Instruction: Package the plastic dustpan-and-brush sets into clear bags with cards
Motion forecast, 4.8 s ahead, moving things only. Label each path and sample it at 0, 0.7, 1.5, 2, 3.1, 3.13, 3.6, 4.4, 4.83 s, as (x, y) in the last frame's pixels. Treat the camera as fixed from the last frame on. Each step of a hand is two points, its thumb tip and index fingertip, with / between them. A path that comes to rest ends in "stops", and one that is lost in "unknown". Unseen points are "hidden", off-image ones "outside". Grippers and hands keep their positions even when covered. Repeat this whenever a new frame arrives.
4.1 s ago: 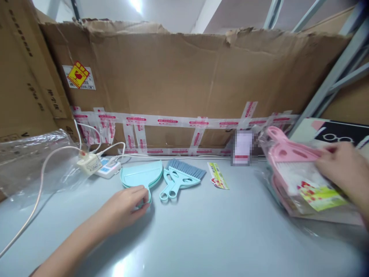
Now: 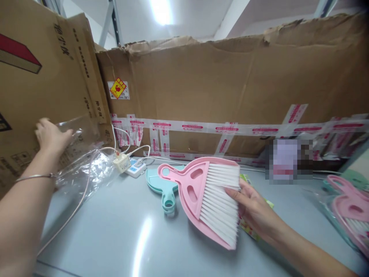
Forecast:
pink dustpan: (196, 202) (188, 203) (192, 207) (190, 218) (168, 174) (168, 174) (167, 172) (167, 176) (167, 176)
pink brush with white bristles: (205, 194) (197, 199) (200, 196) (196, 206) (199, 177) (199, 177) (197, 176) (208, 180) (208, 178)
clear plastic bag: (78, 150) (75, 162) stops
teal dustpan: (161, 183) (161, 183) (161, 183) (161, 183) (161, 183) (161, 183) (161, 183) (161, 183) (168, 188)
left hand: (78, 130)/(56, 118) (177, 188)/(182, 172) (189, 208)/(187, 184) (186, 218)/(189, 193) (161, 187)/(169, 186) (161, 186)/(169, 185) (159, 177)/(163, 175) (170, 202)/(170, 197) (168, 212)/(168, 217)
right hand: (223, 185)/(218, 175) (230, 184)/(235, 173) (200, 196)/(191, 192) (192, 206)/(188, 205) (205, 182)/(204, 186) (205, 182)/(203, 185) (205, 180)/(200, 183) (214, 202)/(208, 198) (211, 202)/(207, 206)

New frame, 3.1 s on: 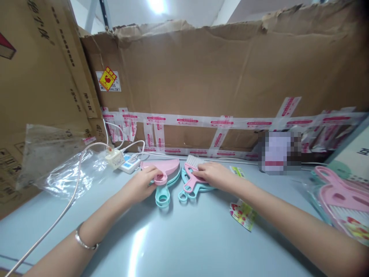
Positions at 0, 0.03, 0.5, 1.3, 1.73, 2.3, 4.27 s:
pink brush with white bristles: (193, 171) (193, 171) (192, 170) (202, 173) stops
teal dustpan: (165, 183) (165, 183) (165, 183) (165, 183) (161, 181) (159, 182) (176, 213)
teal brush with blue bristles: (201, 185) (201, 185) (201, 185) (201, 185) (204, 183) (206, 178) (179, 196)
left hand: (155, 182)/(163, 180) (155, 181)/(163, 180) (153, 172)/(156, 170) (164, 197)/(163, 192) (162, 206)/(161, 211) (160, 211)/(159, 211) (176, 172)/(159, 154)
right hand: (200, 176)/(198, 180) (200, 176)/(198, 179) (199, 174)/(194, 177) (208, 195)/(202, 191) (205, 195)/(201, 199) (219, 175)/(219, 175) (157, 141)/(157, 144)

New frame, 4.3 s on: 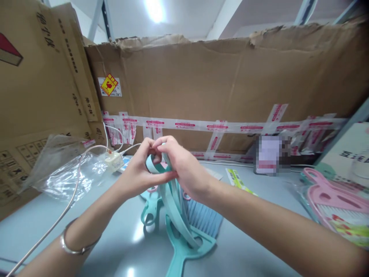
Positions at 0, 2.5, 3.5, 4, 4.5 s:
clear plastic bag: (61, 164) (61, 164) (61, 164) (53, 157) hidden
teal dustpan: (175, 204) (138, 221) (186, 213) (207, 215) (244, 204)
teal brush with blue bristles: (178, 192) (141, 177) (183, 178) (201, 184) (234, 168)
teal brush with blue bristles: (193, 231) hidden hidden hidden (204, 176)
left hand: (175, 173)/(159, 155) (125, 152)/(127, 143) (159, 165)/(155, 160) (58, 137)/(41, 139) unknown

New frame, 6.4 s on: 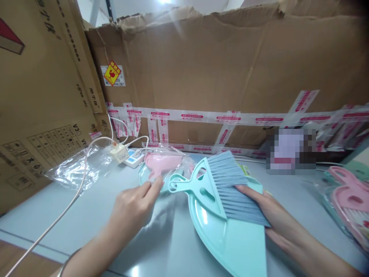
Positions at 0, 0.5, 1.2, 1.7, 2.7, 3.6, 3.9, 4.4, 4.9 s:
clear plastic bag: (164, 189) (163, 176) (161, 192) (156, 190) (160, 193) (174, 163) (177, 167) (178, 179) (176, 187)
teal dustpan: (228, 219) (213, 219) (218, 215) (203, 209) (249, 173) (212, 206) (217, 194) (223, 200) (214, 210)
teal brush with blue bristles: (216, 189) (208, 190) (216, 185) (210, 186) (242, 173) (210, 202) (214, 191) (219, 195) (210, 202)
left hand: (149, 188)/(161, 181) (168, 207)/(183, 192) (160, 185)/(160, 171) (183, 164)/(179, 165) (169, 180)/(161, 168) (176, 195)/(184, 189) (180, 201)/(187, 195) (172, 168)/(178, 162) (181, 184)/(190, 179)
right hand: (231, 186)/(230, 180) (227, 192)/(226, 182) (231, 188)/(232, 179) (238, 199)/(232, 178) (256, 174)/(257, 165) (226, 190)/(223, 182) (232, 191)/(233, 179) (242, 189)/(239, 178) (228, 192)/(225, 183)

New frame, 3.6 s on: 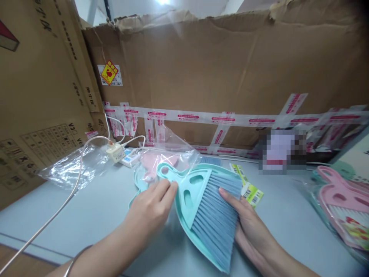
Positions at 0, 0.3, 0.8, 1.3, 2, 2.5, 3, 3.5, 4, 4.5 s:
clear plastic bag: (168, 162) (172, 166) (172, 177) (170, 185) (195, 176) (208, 169) (191, 176) (198, 174) (201, 177) (209, 176)
teal dustpan: (205, 204) (210, 193) (215, 198) (207, 208) (207, 191) (213, 186) (189, 184) (197, 183) (204, 185) (213, 177)
teal brush with blue bristles: (203, 200) (207, 190) (212, 194) (203, 200) (209, 186) (211, 183) (186, 178) (194, 177) (200, 176) (210, 169)
left hand: (170, 193)/(178, 188) (173, 199)/(181, 193) (166, 167)/(172, 161) (175, 182)/(183, 177) (215, 224)/(225, 220) (197, 171)/(200, 170) (181, 171)/(178, 169) (180, 193)/(182, 173) (177, 173)/(171, 186) (183, 185)/(189, 199)
right hand: (218, 189)/(217, 181) (224, 189)/(226, 178) (232, 187)/(231, 177) (220, 190)/(218, 182) (228, 186)/(223, 178) (238, 180)/(233, 172) unknown

